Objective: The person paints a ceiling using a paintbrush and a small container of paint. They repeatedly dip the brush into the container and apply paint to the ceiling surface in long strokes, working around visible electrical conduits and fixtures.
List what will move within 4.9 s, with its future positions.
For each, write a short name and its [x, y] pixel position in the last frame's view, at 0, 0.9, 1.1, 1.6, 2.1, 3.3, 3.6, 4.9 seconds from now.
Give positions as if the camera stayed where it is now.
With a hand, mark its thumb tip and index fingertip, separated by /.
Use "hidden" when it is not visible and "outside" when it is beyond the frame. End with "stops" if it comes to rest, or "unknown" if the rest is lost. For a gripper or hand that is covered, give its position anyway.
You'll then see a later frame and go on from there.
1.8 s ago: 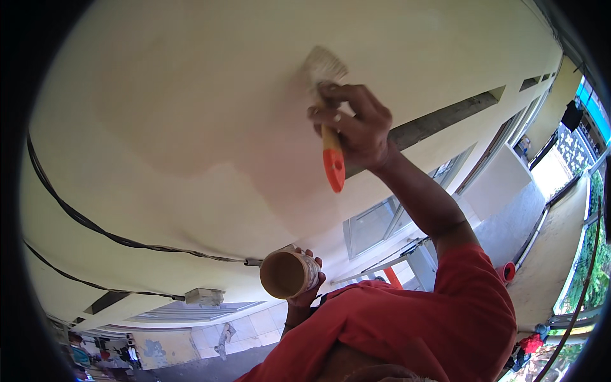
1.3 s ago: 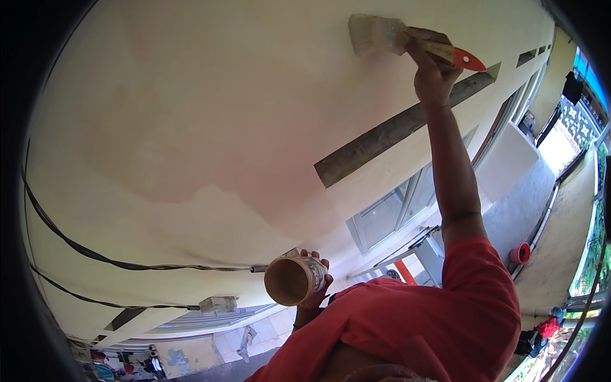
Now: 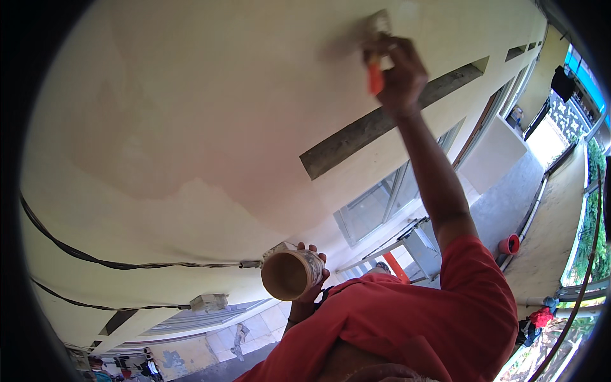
paintbrush with orange-tipped handle: [377, 52] [342, 177] [366, 171] [331, 221] [314, 224] [329, 213] [318, 232] [350, 202]
small round paint container: [291, 274] [295, 269] [301, 262] [317, 240] [314, 241] [318, 242] [318, 241] [311, 228]
left hand: [282, 265]/[299, 244] [281, 263]/[303, 243] [279, 256]/[307, 241] [286, 242]/[304, 225] [282, 242]/[299, 227] [282, 243]/[301, 226] [285, 241]/[301, 228] [291, 225]/[318, 211]
right hand: [369, 55]/[374, 49] [330, 184]/[331, 175] [371, 164]/[366, 157] [323, 231]/[323, 213] [308, 237]/[305, 226] [324, 220]/[322, 207] [312, 241]/[307, 231] [362, 188]/[357, 191]

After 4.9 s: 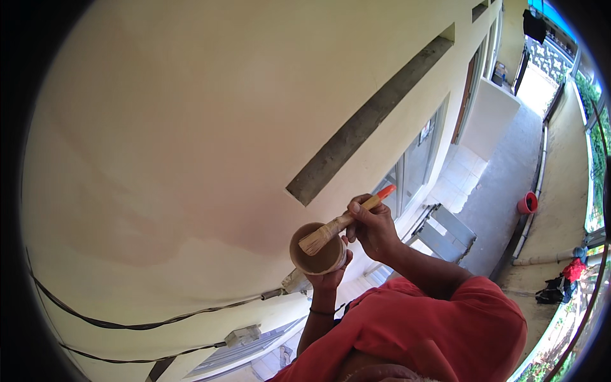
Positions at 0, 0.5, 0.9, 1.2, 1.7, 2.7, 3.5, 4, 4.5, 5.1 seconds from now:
paintbrush with orange-tipped handle: [346, 220] [376, 101] outside outside outside outside [202, 140] outside [308, 11] outside
small round paint container: [318, 249] [317, 253] [311, 266] [310, 272] [308, 278] [306, 280] [310, 276] [307, 280] stops
left hand: [298, 251]/[321, 230] [301, 251]/[325, 231] [296, 268]/[316, 247] [293, 275]/[314, 252] [294, 279]/[312, 257] [292, 281]/[309, 258] [296, 272]/[315, 253] [295, 277]/[311, 255] [297, 276]/[314, 254] [296, 280]/[311, 259]
right hand: [354, 203]/[350, 206] [392, 95]/[384, 93] outside outside outside outside [184, 131]/[175, 128] outside [299, 13]/[298, 6] outside

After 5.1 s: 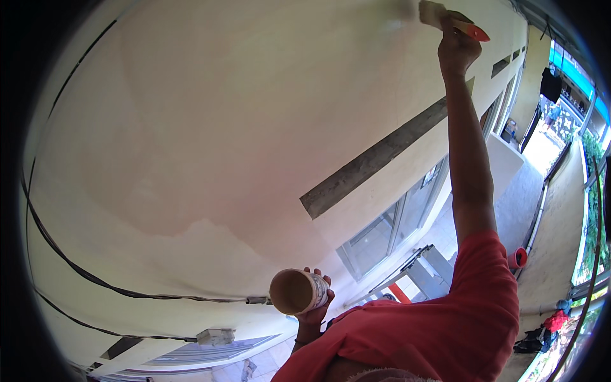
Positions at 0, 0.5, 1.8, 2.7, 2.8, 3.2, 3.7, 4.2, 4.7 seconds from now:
paintbrush with orange-tipped handle: [453, 22] [374, 59] [238, 90] [312, 162] [321, 140] [421, 52] [359, 96] [416, 70] [449, 74]
right hand: [439, 15]/[443, 11] [356, 55]/[359, 47] [233, 77]/[228, 75] [303, 145]/[304, 139] [314, 133]/[316, 125] [414, 52]/[414, 49] [349, 90]/[350, 84] [403, 68]/[410, 64] [434, 70]/[439, 68]

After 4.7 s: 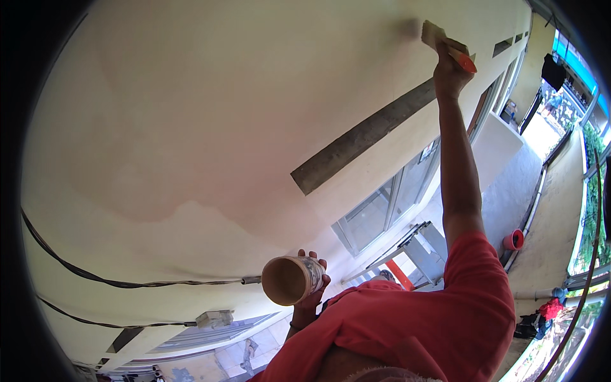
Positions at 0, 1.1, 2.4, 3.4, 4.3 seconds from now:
paintbrush with orange-tipped handle: [448, 47] [263, 236] [275, 249] [292, 230] [293, 150]
small round paint container: [290, 280] [285, 266] [289, 261] [290, 261] [285, 267]
left hand: [283, 270]/[300, 251] [263, 271]/[278, 251] [258, 271]/[266, 255] [262, 271]/[273, 252] [263, 272]/[279, 253]
right hand: [432, 43]/[437, 40] [264, 243]/[260, 234] [277, 260]/[271, 252] [294, 216]/[291, 216] [308, 145]/[296, 139]

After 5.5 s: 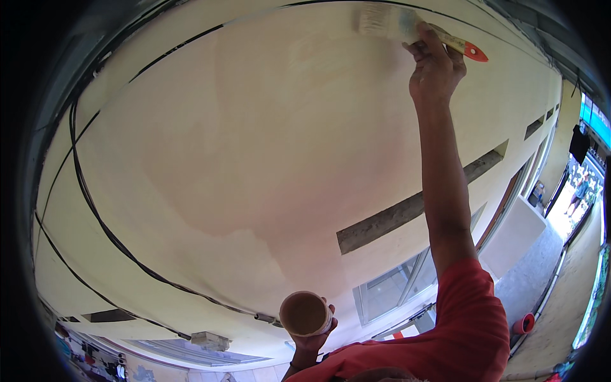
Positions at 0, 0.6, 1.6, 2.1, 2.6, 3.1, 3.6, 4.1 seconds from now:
paintbrush with orange-tipped handle: [422, 32] [436, 20] outside [473, 8] [426, 17] [330, 55] [464, 29] [417, 24]
right hand: [414, 29]/[422, 25] [437, 17]/[439, 15] outside outside outside [328, 49]/[332, 39] [460, 24]/[464, 22] [409, 21]/[416, 14]

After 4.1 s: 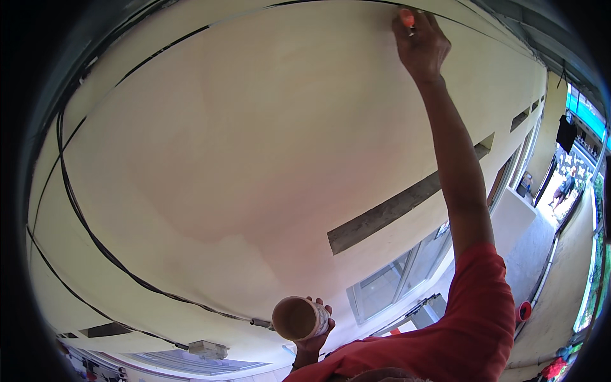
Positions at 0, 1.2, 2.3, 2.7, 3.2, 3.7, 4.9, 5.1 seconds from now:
paintbrush with orange-tipped handle: [407, 19] outside [265, 251] [391, 51] [275, 236] [457, 52] [346, 240] [378, 86]
small round paint container: [299, 318] [294, 326] [293, 329] [292, 330] [290, 330] [292, 330] [307, 322] [306, 322]
left hand: [288, 312]/[309, 298] [278, 321]/[299, 307] [277, 322]/[298, 307] [276, 323]/[296, 308] [277, 324]/[294, 309] [280, 322]/[300, 305] [295, 313]/[317, 297] [295, 313]/[317, 296]
right hand: [399, 17]/[405, 9] outside [268, 233]/[264, 236] [379, 50]/[389, 41] [273, 213]/[270, 218] [423, 41]/[430, 33] [349, 237]/[344, 235] [351, 104]/[352, 99]

